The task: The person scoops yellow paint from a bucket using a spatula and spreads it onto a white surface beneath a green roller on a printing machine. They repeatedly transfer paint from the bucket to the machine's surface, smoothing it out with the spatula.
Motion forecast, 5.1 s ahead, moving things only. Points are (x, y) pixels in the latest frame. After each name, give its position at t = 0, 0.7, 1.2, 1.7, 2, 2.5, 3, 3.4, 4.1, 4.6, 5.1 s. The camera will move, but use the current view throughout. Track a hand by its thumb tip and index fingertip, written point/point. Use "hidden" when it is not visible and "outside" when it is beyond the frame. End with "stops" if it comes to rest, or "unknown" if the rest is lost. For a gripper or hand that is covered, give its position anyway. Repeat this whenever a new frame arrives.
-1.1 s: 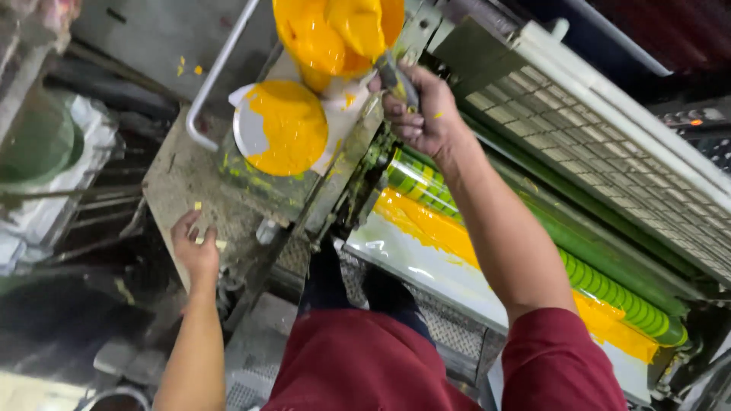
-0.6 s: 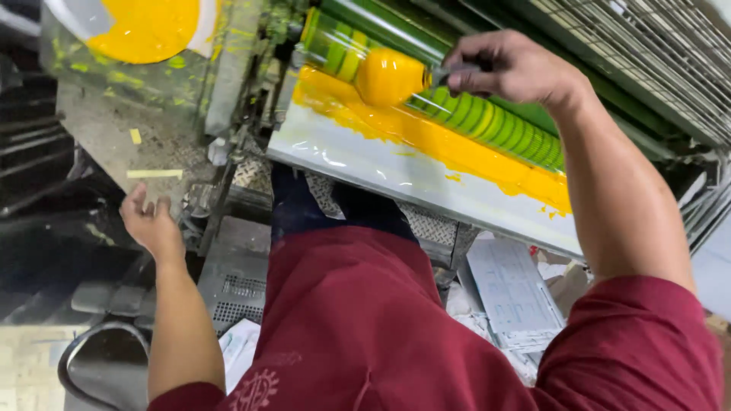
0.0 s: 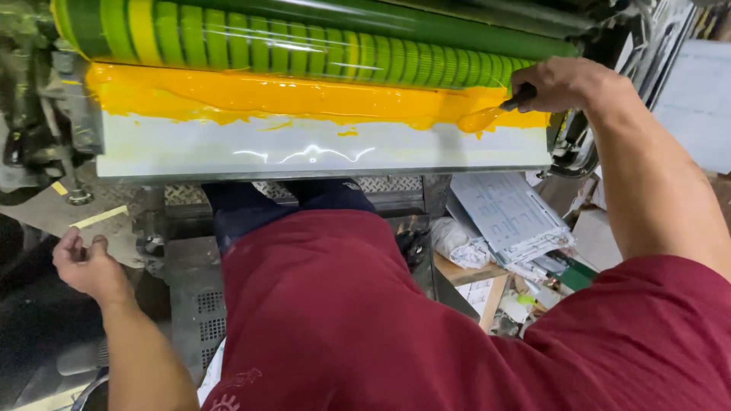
paint spatula with dark handle: (500, 108) (549, 97) (521, 93) (521, 51) (442, 68) outside hidden hidden outside outside outside
left hand: (101, 240)/(74, 231) (134, 243)/(116, 234) (142, 242)/(130, 236) (132, 244)/(114, 236) (42, 242)/(54, 237) outside outside outside outside outside outside
right hand: (516, 114)/(514, 96) (569, 100)/(584, 93) (539, 86)/(534, 80) (538, 45)/(536, 35) (457, 76)/(457, 71) outside outside outside outside outside unknown

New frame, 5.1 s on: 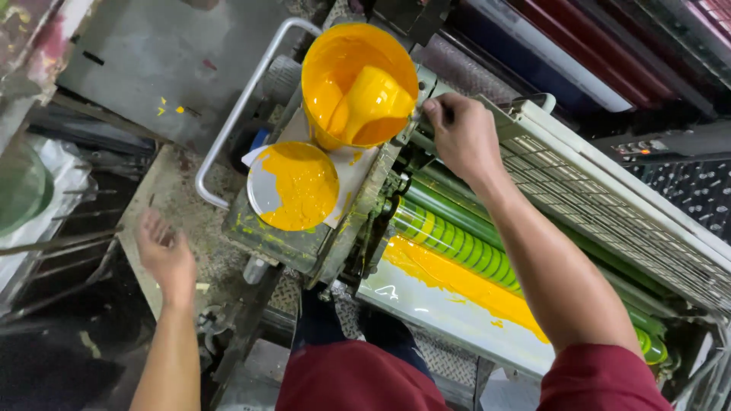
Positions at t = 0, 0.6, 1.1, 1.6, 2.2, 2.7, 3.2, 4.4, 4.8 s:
paint spatula with dark handle: (408, 105) (399, 132) (396, 139) (474, 233) (473, 250) (476, 257) (514, 255) (312, 230) (292, 219)
left hand: (184, 230)/(151, 209) (245, 311)/(237, 306) (256, 333)/(246, 327) (273, 349)/(264, 341) (274, 346)/(265, 339) (279, 348)/(272, 340) (282, 340)/(276, 333) (257, 338)/(250, 327) (247, 344)/(239, 335)
right hand: (427, 103)/(432, 106) (405, 141)/(409, 141) (418, 135)/(401, 152) (482, 231)/(476, 228) (479, 248)/(482, 240) (482, 255)/(478, 246) (516, 255)/(516, 243) (312, 237)/(314, 234) (261, 236)/(271, 231)

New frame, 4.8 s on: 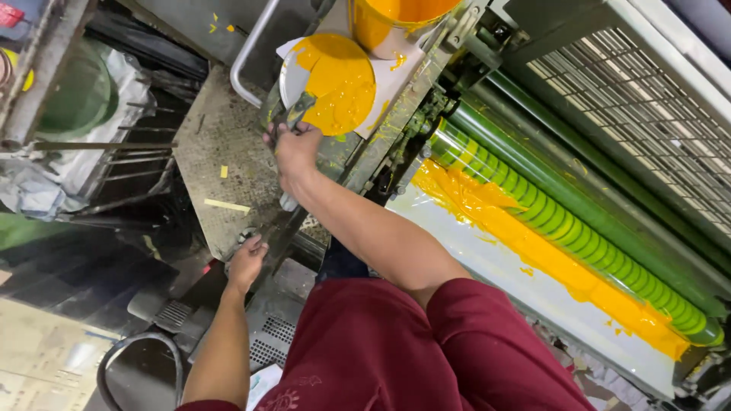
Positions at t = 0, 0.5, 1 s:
paint spatula with dark handle: (310, 97) (295, 97) hidden
left hand: (266, 244)/(260, 235) (278, 242)/(271, 232) (401, 283)/(391, 281)
right hand: (279, 123)/(291, 122) (261, 192)/(260, 186) (528, 318)/(510, 316)

